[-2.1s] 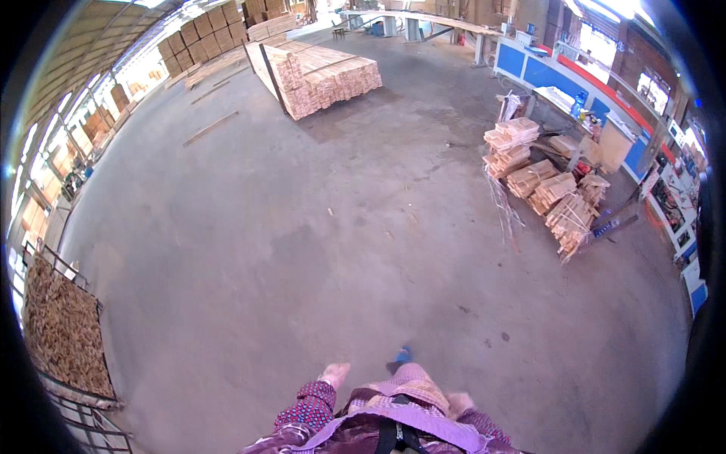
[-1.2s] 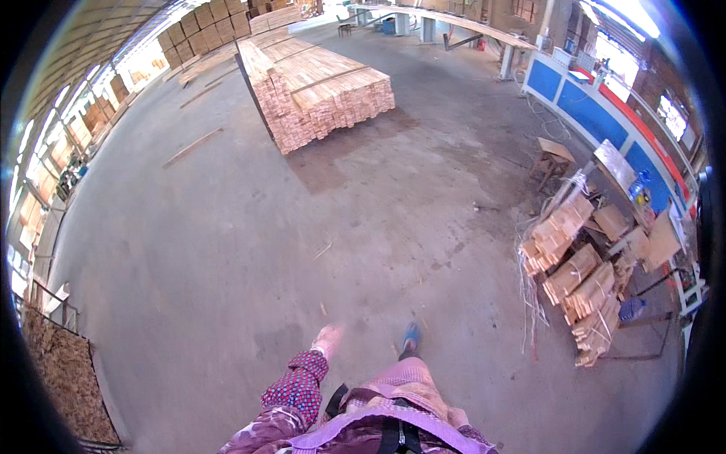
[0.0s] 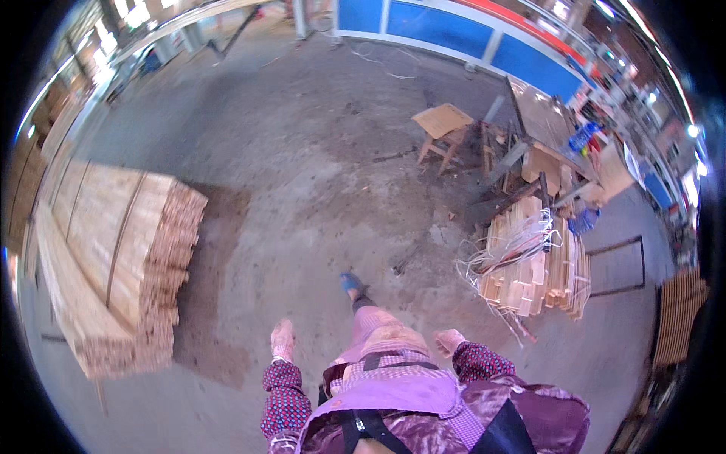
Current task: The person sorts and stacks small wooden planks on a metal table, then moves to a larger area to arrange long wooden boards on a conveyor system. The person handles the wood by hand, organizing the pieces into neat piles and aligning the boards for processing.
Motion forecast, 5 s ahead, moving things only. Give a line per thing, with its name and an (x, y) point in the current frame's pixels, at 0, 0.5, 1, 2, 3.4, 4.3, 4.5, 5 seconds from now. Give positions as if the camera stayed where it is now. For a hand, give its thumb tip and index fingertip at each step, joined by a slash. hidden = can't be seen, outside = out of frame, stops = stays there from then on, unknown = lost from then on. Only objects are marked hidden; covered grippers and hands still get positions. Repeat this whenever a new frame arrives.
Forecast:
left hand: (291, 322)/(293, 324) (262, 295)/(260, 296) (214, 212)/(212, 215) (169, 163)/(168, 167) (124, 124)/(125, 128) (110, 124)/(111, 127) (107, 126)/(107, 128) (104, 121)/(104, 121)
right hand: (433, 332)/(434, 340) (324, 175)/(330, 178) (286, 156)/(292, 160) (185, 98)/(190, 101) (154, 93)/(157, 92) (120, 88)/(125, 87) stops

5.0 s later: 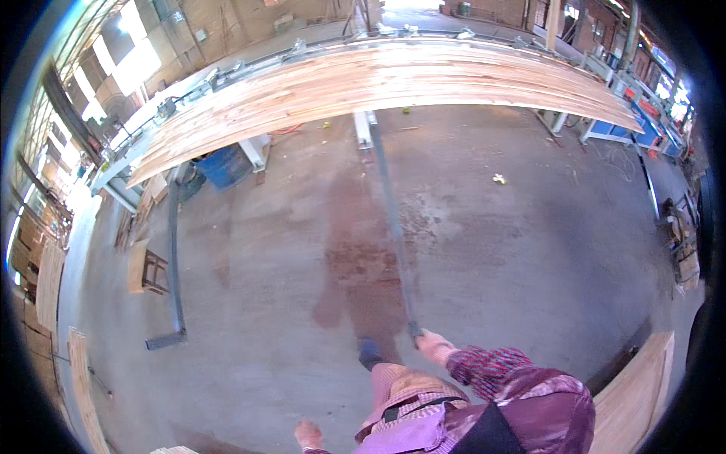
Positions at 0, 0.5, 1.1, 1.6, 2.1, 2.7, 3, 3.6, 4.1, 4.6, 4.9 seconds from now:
wide bundle of long wooden strips: hidden hidden hidden (319, 130) (324, 125) (339, 147) (338, 142) (345, 140) (338, 136) (338, 123) (324, 119)
left hand: (320, 426)/(317, 426) (297, 351)/(293, 352) (276, 191)/(271, 181) (306, 141)/(303, 128) (306, 135)/(303, 123) (296, 151)/(293, 136) (295, 148)/(292, 124) (295, 149)/(294, 128) (294, 146)/(293, 124) (301, 138)/(301, 117) (302, 134)/(302, 114)
right hand: (419, 339)/(422, 337) (382, 235)/(387, 232) (341, 143)/(348, 133) (351, 126)/(353, 124) (354, 116)/(355, 107) (333, 113)/(334, 112) (343, 118)/(345, 117) (346, 105)/(347, 103) (344, 106)/(346, 103) (340, 102)/(343, 106) (347, 101)/(346, 95)

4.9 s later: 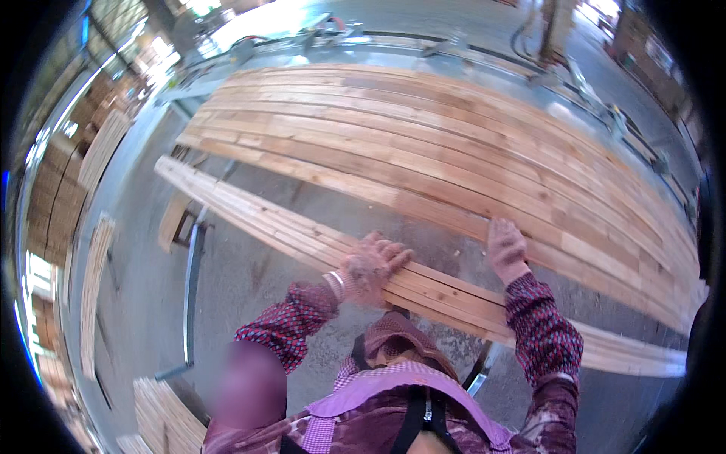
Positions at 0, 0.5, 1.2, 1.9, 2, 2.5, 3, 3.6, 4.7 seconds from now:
wide bundle of long wooden strips: (437, 297) (441, 291) (446, 292) (448, 295) (452, 296) (450, 299) (434, 292) (480, 287) (272, 217)
left hand: (388, 303)/(407, 252) (387, 303)/(408, 255) (385, 303)/(413, 253) (389, 303)/(412, 254) (386, 301)/(409, 256) (390, 304)/(410, 259) (394, 303)/(410, 264) (416, 295)/(422, 255) (153, 180)/(148, 176)
right hand: (492, 239)/(498, 225) (496, 226)/(502, 208) (498, 222)/(501, 207) (482, 247)/(484, 247) (484, 210)/(488, 207) (481, 249)/(484, 246) (488, 181)/(496, 167) (472, 244)/(482, 244) (284, 180)/(306, 169)

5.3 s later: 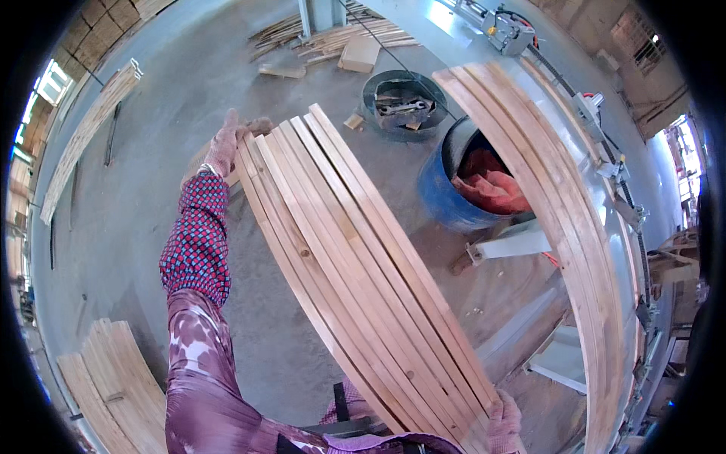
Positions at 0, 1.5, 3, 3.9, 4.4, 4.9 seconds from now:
wide bundle of long wooden strips: (459, 420) (477, 438) outside stops
narrow bundle of long wooden strips: hidden hidden hidden (554, 443) (538, 448) (543, 450)
left hand: (233, 107)/(267, 120) (379, 145)/(386, 104) (514, 428)/(504, 420) (533, 440)/(552, 428) (527, 449)/(541, 435) (529, 447)/(544, 434)
right hand: (496, 401)/(499, 392) (484, 395)/(490, 390) outside/(522, 453) (551, 449)/(558, 441) (556, 440)/(567, 435) (568, 435)/(577, 431)

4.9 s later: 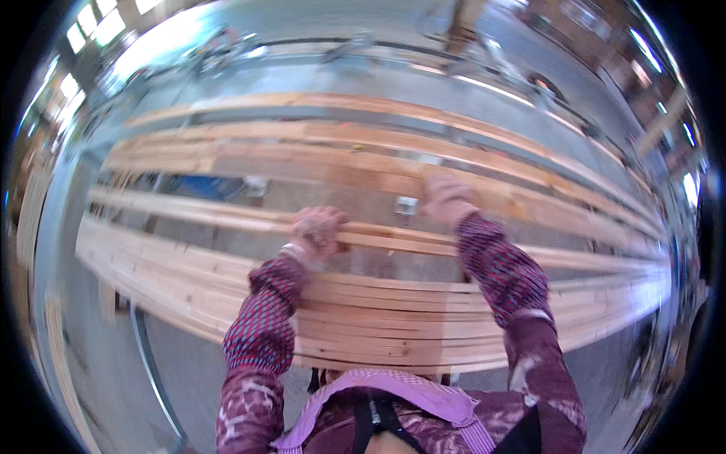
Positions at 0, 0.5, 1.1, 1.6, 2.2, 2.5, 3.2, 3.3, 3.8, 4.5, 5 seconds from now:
narrow bundle of long wooden strips: (391, 237) (402, 233) (391, 228) (379, 228) (373, 229) (363, 228) (413, 232) (412, 234) (410, 230) (378, 216) (374, 218)
long wooden strip: (408, 110) (408, 110) (408, 110) (408, 110) (408, 110) (408, 110) (408, 110) (408, 110) (408, 110) (408, 110) (377, 117)
long wooden strip: (408, 141) (408, 141) (408, 141) (393, 144) (355, 156) (351, 121) (448, 157) (448, 157) (436, 162) (393, 194) hidden
long wooden strip: hidden hidden hidden hidden hidden (346, 164) (451, 182) (433, 198) (414, 213) hidden hidden
left hand: (346, 251)/(344, 224) (338, 245)/(335, 207) (344, 244)/(341, 199) (346, 244)/(344, 200) (348, 246)/(345, 202) (347, 248)/(345, 207) (330, 242)/(339, 190) (330, 239)/(342, 185) (348, 243)/(352, 193) stops
right hand: (427, 192)/(436, 177) (424, 192)/(430, 188) (422, 182)/(422, 172) (425, 168)/(432, 151) (364, 165)/(372, 159) (298, 154)/(310, 158) (430, 190)/(434, 181) (425, 202)/(431, 199) (422, 172)/(435, 160) (422, 193)/(419, 180) (414, 134)/(419, 122)

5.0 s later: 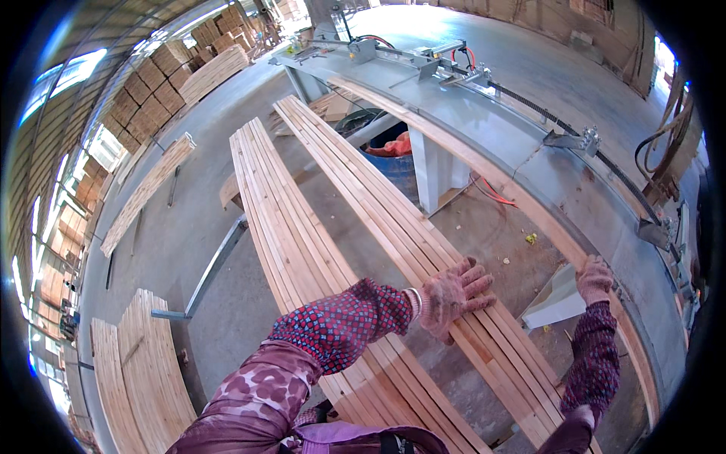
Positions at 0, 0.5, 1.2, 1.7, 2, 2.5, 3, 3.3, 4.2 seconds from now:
narrow bundle of long wooden strips: (488, 335) (496, 337) (498, 339) (501, 328) (493, 327) (512, 350) (537, 378) (543, 380) (547, 384)
long wooden strip: (561, 238) (519, 321) hidden hidden hidden hidden hidden hidden hidden
left hand: (449, 336)/(494, 295) (450, 337)/(493, 296) (453, 337)/(481, 284) (432, 250)/(436, 260) (436, 261)/(435, 263) (462, 327)/(476, 272) (460, 350)/(515, 310) stops
right hand: (579, 275)/(591, 266) (520, 348)/(532, 344) (507, 364)/(547, 332) (513, 361)/(550, 331) (508, 360)/(546, 331) (486, 370)/(539, 331) (481, 370)/(527, 330) stops

